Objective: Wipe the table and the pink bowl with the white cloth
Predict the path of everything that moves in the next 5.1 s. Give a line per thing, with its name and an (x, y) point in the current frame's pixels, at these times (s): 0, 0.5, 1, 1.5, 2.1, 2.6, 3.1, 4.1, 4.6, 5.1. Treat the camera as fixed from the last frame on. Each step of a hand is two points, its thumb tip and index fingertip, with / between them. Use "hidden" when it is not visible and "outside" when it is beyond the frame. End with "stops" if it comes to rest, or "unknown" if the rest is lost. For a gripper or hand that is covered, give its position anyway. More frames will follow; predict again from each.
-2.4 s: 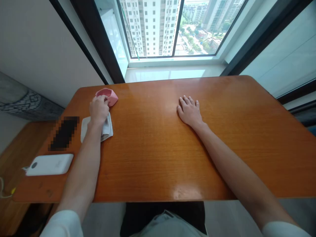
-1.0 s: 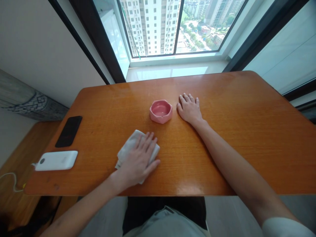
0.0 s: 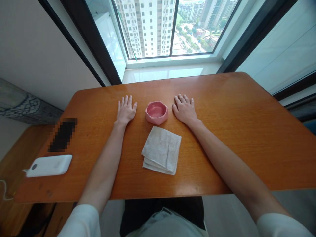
pink faceted bowl: (157, 113) (157, 113) (157, 113) (157, 113) (157, 113) hidden hidden (164, 118) (161, 119) (161, 117)
white cloth: (162, 150) (162, 150) (162, 150) (166, 170) (163, 135) (160, 110) (164, 110) (177, 112) (173, 115) (173, 113)
right hand: (174, 104)/(175, 97) (174, 105)/(175, 97) (161, 146)/(155, 129) (158, 195)/(156, 160) unknown

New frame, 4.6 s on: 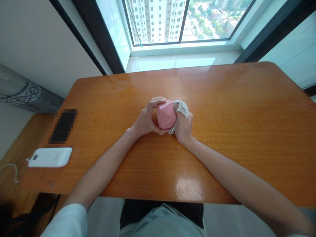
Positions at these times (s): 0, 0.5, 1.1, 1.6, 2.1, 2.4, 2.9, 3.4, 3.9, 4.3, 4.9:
pink faceted bowl: (167, 115) (167, 113) (163, 112) (163, 113) (167, 116) (165, 116) (166, 116) (169, 118) (167, 121) (172, 120) (172, 118)
white cloth: (181, 111) (181, 109) (178, 112) (177, 117) (182, 113) (181, 116) (182, 115) (183, 114) (180, 115) (183, 113) (185, 112)
left hand: (170, 131)/(165, 102) (171, 132)/(165, 98) (169, 129)/(165, 100) (169, 131)/(165, 101) (172, 132)/(169, 103) (170, 132)/(168, 103) (170, 137)/(167, 105) (176, 134)/(173, 108) (165, 122)/(167, 100) (177, 137)/(177, 110) (177, 140)/(177, 110)
right hand: (175, 107)/(173, 114) (175, 103)/(172, 108) (172, 125)/(170, 115) (171, 121)/(171, 124) (173, 111)/(175, 111) (168, 125)/(174, 124) (168, 117)/(173, 118) (171, 114)/(173, 114) (168, 113)/(169, 117) (171, 113)/(172, 114) (173, 112)/(173, 112)

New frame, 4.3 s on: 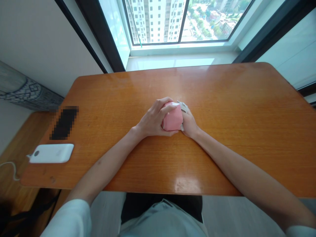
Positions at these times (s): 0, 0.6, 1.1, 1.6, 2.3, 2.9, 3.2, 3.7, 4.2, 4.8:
pink faceted bowl: (172, 117) (173, 115) (170, 115) (169, 118) stops
left hand: (177, 133)/(178, 107) (177, 136)/(178, 106) (177, 132)/(170, 99) (175, 125)/(171, 103) (172, 122)/(170, 103) (169, 115)/(171, 106) (174, 133)/(175, 108) (167, 111)/(170, 104) (172, 114)/(174, 107) (173, 113)/(174, 107)
right hand: (172, 110)/(172, 111) (174, 108)/(174, 109) (171, 109)/(171, 112) (170, 112)/(172, 116) (169, 111)/(170, 116) (167, 114)/(171, 118) (169, 111)/(169, 115) (167, 113)/(170, 119) stops

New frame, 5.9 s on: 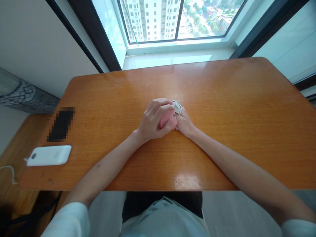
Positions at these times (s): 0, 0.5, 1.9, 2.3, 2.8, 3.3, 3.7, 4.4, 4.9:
left hand: (174, 123)/(175, 111) (167, 112)/(168, 101) (173, 123)/(175, 109) (162, 100)/(166, 105) (161, 113)/(170, 105) (171, 126)/(177, 115) (169, 113)/(174, 108) (169, 121)/(173, 108) (164, 116)/(168, 104)

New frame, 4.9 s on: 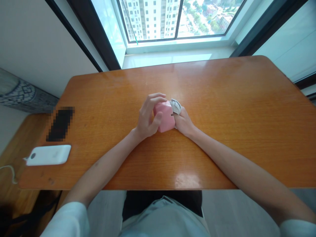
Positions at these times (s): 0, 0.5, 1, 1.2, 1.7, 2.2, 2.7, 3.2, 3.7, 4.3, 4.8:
left hand: (163, 115)/(168, 103) (161, 100)/(166, 103) (165, 109)/(167, 103) (158, 98)/(163, 104) (169, 117)/(170, 105) (165, 118)/(167, 101) (161, 97)/(165, 104) (168, 113)/(169, 103) (170, 118)/(169, 100) (157, 101)/(163, 97) (163, 108)/(165, 102)

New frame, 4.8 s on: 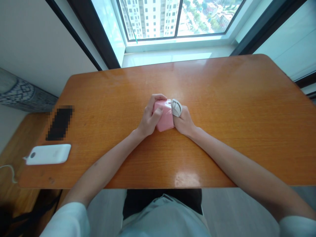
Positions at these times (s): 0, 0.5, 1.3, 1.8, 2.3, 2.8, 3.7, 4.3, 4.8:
pink faceted bowl: (163, 115) (168, 113) (169, 112) (171, 110) (168, 111) (169, 110) (168, 111) stops
white cloth: (176, 108) (179, 104) (181, 102) (182, 102) (181, 102) stops
left hand: (163, 107)/(166, 100) (174, 121)/(172, 102) (174, 134)/(173, 102) (171, 125)/(177, 108) (172, 127)/(170, 98) (175, 126)/(169, 96) (171, 128)/(175, 104) (174, 126)/(172, 98) (173, 110)/(166, 101)
right hand: (163, 110)/(167, 116) (166, 105)/(169, 110) (169, 103)/(167, 104) (171, 100)/(170, 101) (169, 103)/(171, 105) (169, 105)/(170, 107) (169, 102)/(168, 106) (169, 102)/(169, 106) (168, 102)/(168, 109)

